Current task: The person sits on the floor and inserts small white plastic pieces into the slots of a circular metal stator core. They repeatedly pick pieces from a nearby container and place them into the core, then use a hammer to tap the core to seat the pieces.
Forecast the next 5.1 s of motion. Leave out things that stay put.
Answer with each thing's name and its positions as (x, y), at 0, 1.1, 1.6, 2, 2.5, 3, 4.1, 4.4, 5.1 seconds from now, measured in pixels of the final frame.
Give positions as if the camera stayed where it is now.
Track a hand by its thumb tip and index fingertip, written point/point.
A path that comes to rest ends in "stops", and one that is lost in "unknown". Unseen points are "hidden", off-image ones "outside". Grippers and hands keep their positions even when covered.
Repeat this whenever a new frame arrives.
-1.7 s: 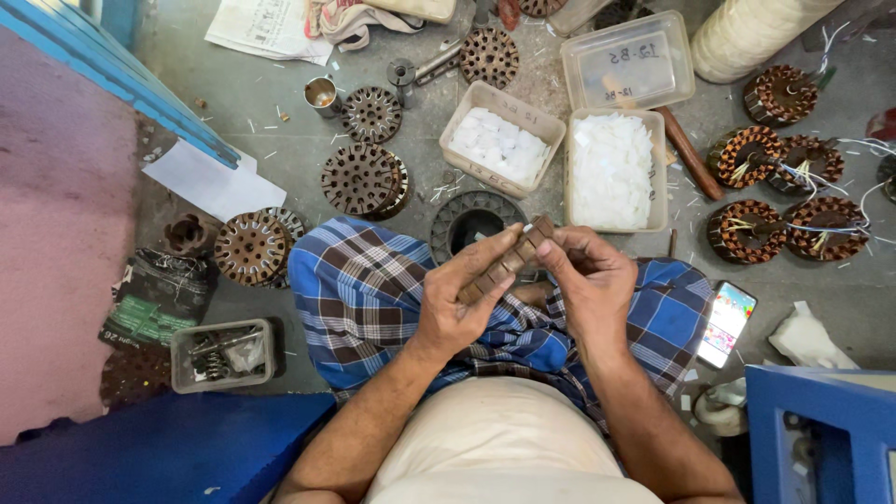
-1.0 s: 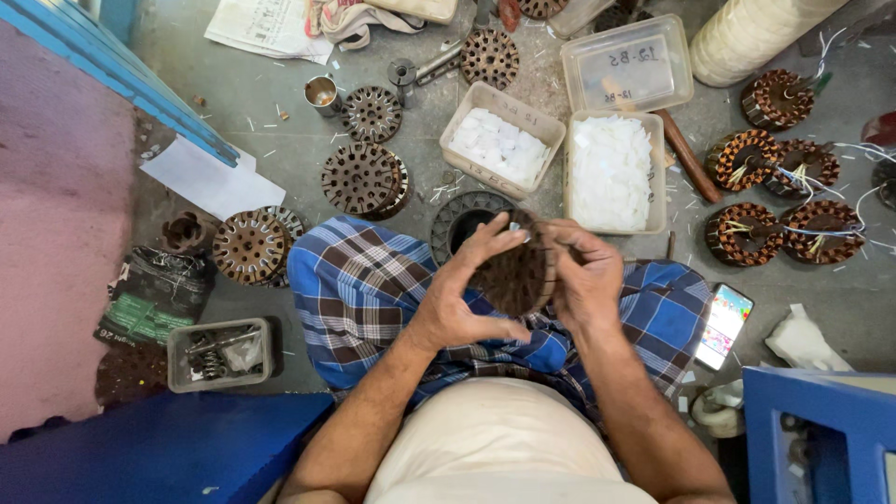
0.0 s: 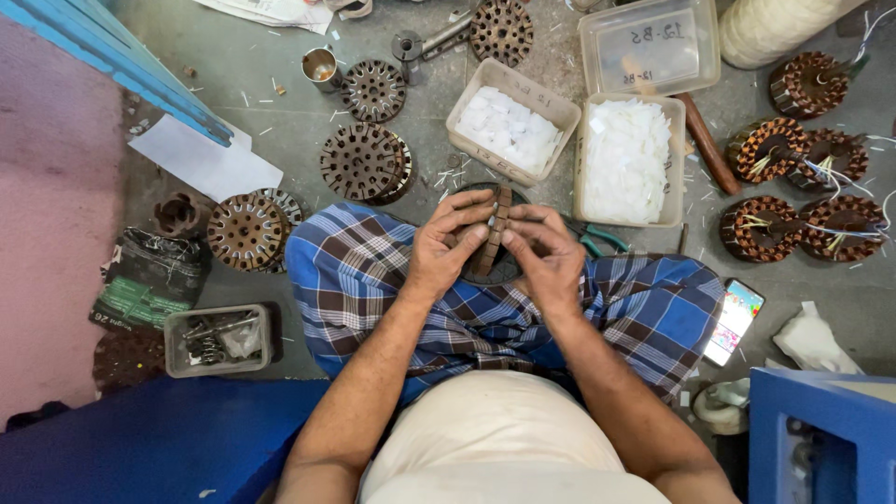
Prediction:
dark brown slotted stator core: (494, 231) (492, 233) (489, 229) (512, 227) (472, 129) (183, 75) (229, 10) (209, 25) (203, 21)
grey stator core with white slot liners: (372, 91) (372, 91) (372, 91) (372, 91) (372, 91) (372, 91) (372, 91) (372, 91) (325, 76)
short metal tube with round base: (406, 52) (406, 52) (406, 52) (406, 52) (406, 52) (406, 52) (295, 123) (245, 149) (231, 145)
left hand: (483, 231)/(490, 212) (487, 213)/(492, 199) (483, 209)/(489, 199) (509, 205)/(506, 201) (471, 208)/(440, 81) (198, 74)/(182, 83) (290, 56)/(172, 1) (266, 33)/(159, 23) (263, 28)/(154, 23)
right hand: (504, 239)/(505, 226) (510, 225)/(505, 215) (480, 267)/(501, 208) (498, 252)/(517, 216) (491, 162)/(502, 118) (331, 86)/(328, 23) (308, 64)/(303, 60) (292, 86)/(283, 87) (338, 92)/(327, 68)

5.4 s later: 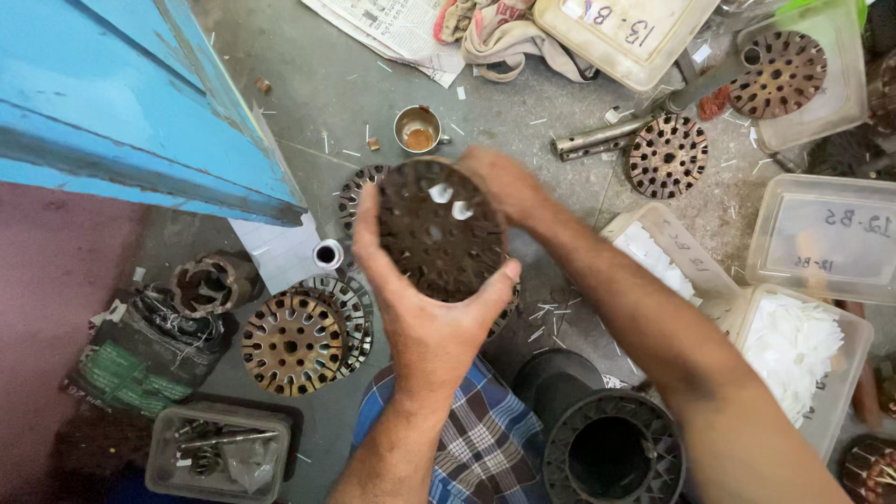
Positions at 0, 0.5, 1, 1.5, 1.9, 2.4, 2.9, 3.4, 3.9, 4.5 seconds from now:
dark brown slotted stator core: (438, 228) (545, 131) (524, 150) (515, 160) (523, 155) (524, 160) (516, 162) (521, 160) stops
tubular metal socket wrench: (594, 141) (616, 145) (612, 171) stops
clear plastic lid marked 12-BS: (829, 235) (829, 235) (829, 235) (829, 235) (829, 235) (870, 195) (786, 175) stops
blue-headed hammer with wooden handle: (781, 261) (781, 261) (781, 261) (781, 261) (781, 261) (781, 261) (778, 254) (838, 259) (708, 160) (587, 149)
left hand: (511, 271)/(366, 190) (563, 190)/(522, 62) (522, 204)/(522, 97) (512, 208)/(503, 113) stops
right hand: (451, 197)/(456, 196) (592, 190)/(582, 181) (740, 325)/(746, 306) outside (835, 386)/(835, 372) outside (776, 276)/(803, 257) (818, 237)/(857, 210) (709, 196)/(712, 159) (592, 160)/(608, 154)

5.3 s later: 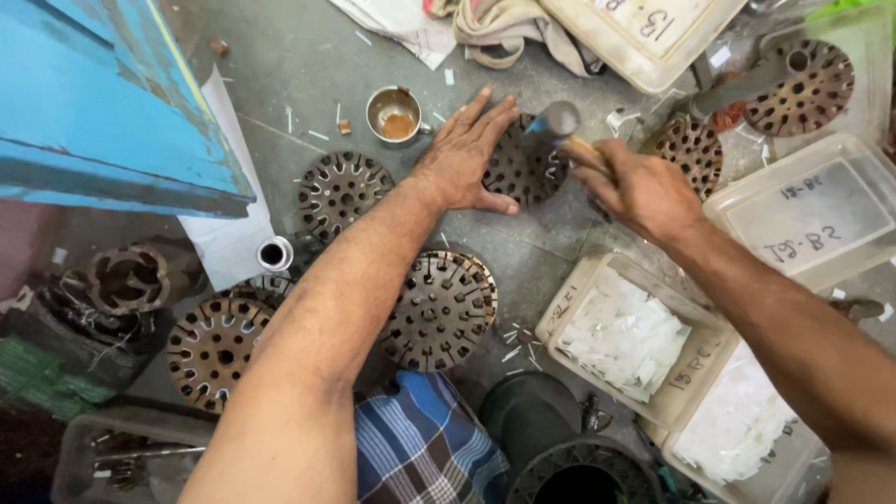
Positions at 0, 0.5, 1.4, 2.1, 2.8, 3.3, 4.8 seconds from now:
dark brown slotted stator core: (522, 160) (521, 160) (517, 157) (513, 164) (527, 158) (521, 159) (665, 328)
blue-headed hammer with wooden handle: (578, 148) (613, 143) (561, 157) (559, 148) (691, 214) (701, 225) (753, 254)
left hand: (512, 217)/(515, 108) (508, 216)/(512, 111) (509, 211)/(514, 107) (507, 214)/(511, 109) (513, 214)/(534, 105) (516, 126)/(508, 138) (653, 362)/(606, 321)
right hand: (585, 179)/(599, 167) (598, 167)/(613, 151) (558, 181)/(582, 169) (557, 176)/(585, 164) (681, 240)/(707, 226) (693, 255)/(710, 251) (741, 285)/(779, 250)

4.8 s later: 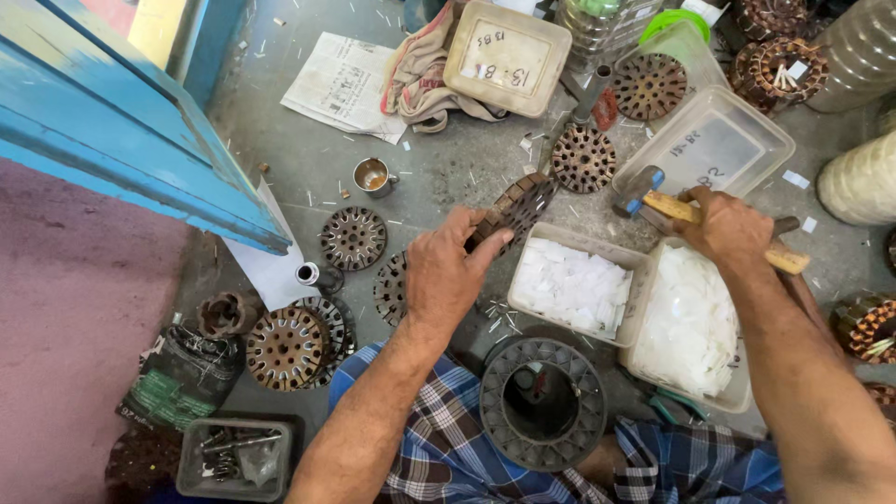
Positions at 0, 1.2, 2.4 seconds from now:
dark brown slotted stator core: (512, 214) (478, 188) (469, 189)
blue-headed hammer with wooden handle: (682, 211) (681, 214) (534, 177)
left hand: (510, 234)/(483, 221) (471, 182)/(460, 177) (471, 227)/(454, 162)
right hand: (666, 231)/(688, 199) (676, 238)/(688, 202) (527, 200)/(514, 177)

